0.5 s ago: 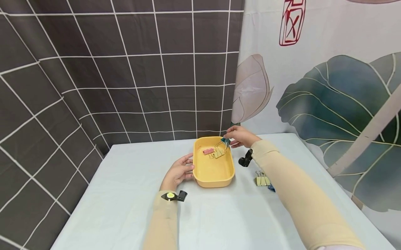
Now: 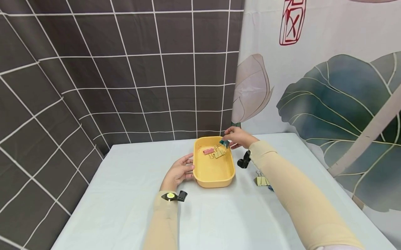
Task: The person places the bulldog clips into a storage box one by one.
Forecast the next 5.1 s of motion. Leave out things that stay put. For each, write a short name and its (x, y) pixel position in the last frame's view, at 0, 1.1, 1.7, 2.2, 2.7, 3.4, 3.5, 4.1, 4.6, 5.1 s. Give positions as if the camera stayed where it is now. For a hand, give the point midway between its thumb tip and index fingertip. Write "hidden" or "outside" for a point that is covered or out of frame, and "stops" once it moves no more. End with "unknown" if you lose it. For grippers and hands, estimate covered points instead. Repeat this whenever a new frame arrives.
teal binder clip: (224, 143) (203, 167) stops
right hand: (226, 137) (228, 139) (234, 137) (246, 136) (261, 139) (272, 145) (273, 146) (274, 148) (273, 151) (273, 153)

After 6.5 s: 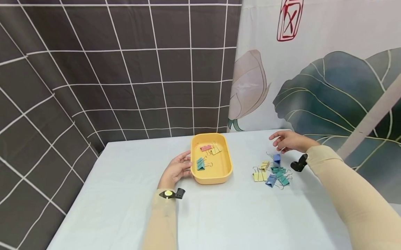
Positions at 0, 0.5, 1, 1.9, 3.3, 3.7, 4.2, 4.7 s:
blue binder clip: (277, 159) (277, 162) (277, 162) (275, 161) (259, 145) (248, 143) (237, 141) (228, 144)
right hand: (276, 144) (277, 143) (276, 144) (277, 146) (262, 131) (250, 127) (239, 126) (227, 130)

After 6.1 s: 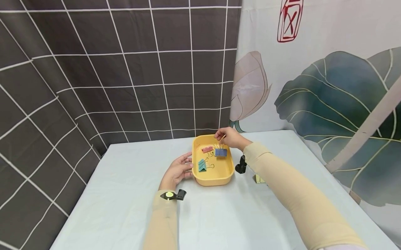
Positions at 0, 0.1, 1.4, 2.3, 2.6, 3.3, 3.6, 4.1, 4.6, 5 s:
blue binder clip: (221, 153) (214, 159) stops
right hand: (221, 141) (223, 140) (246, 134) (267, 151) (269, 153) (272, 161) (272, 162) (273, 160) stops

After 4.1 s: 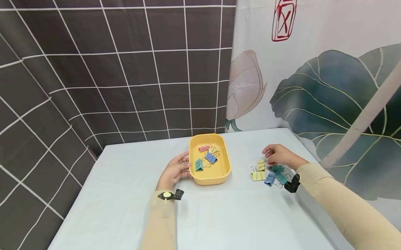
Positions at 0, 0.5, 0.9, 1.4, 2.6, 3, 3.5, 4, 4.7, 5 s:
yellow binder clip: (261, 165) (262, 165) (261, 165) (261, 161) (241, 149) (230, 149) (220, 152) (216, 155) (216, 159) (215, 168)
right hand: (269, 158) (269, 158) (269, 157) (268, 151) (248, 139) (237, 138) (226, 142) (221, 145) (222, 148) (224, 147)

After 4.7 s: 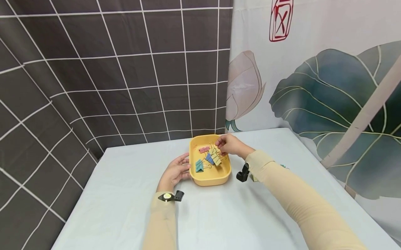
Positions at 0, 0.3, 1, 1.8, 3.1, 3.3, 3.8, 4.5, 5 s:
yellow binder clip: (216, 160) (214, 169) stops
yellow binder clip: (254, 178) (254, 178) (254, 178) (254, 178) (254, 178) (259, 175) (257, 172) (251, 159) (240, 151)
right hand: (221, 149) (223, 148) (240, 143) (254, 155) (255, 161) (255, 161) (257, 157) (252, 145) (241, 137)

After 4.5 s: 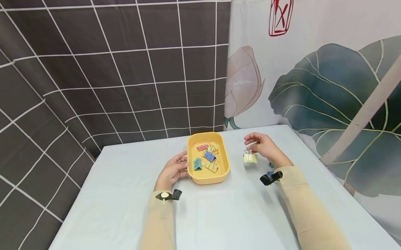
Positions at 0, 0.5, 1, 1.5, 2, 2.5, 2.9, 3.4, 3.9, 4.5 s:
yellow binder clip: (250, 158) (239, 149) (226, 146) (216, 145) (209, 146) (201, 146) (198, 147) (196, 154) stops
right hand: (251, 143) (240, 135) (229, 134) (221, 133) (214, 134) (208, 135) (206, 138) (204, 139) (211, 132) (238, 131)

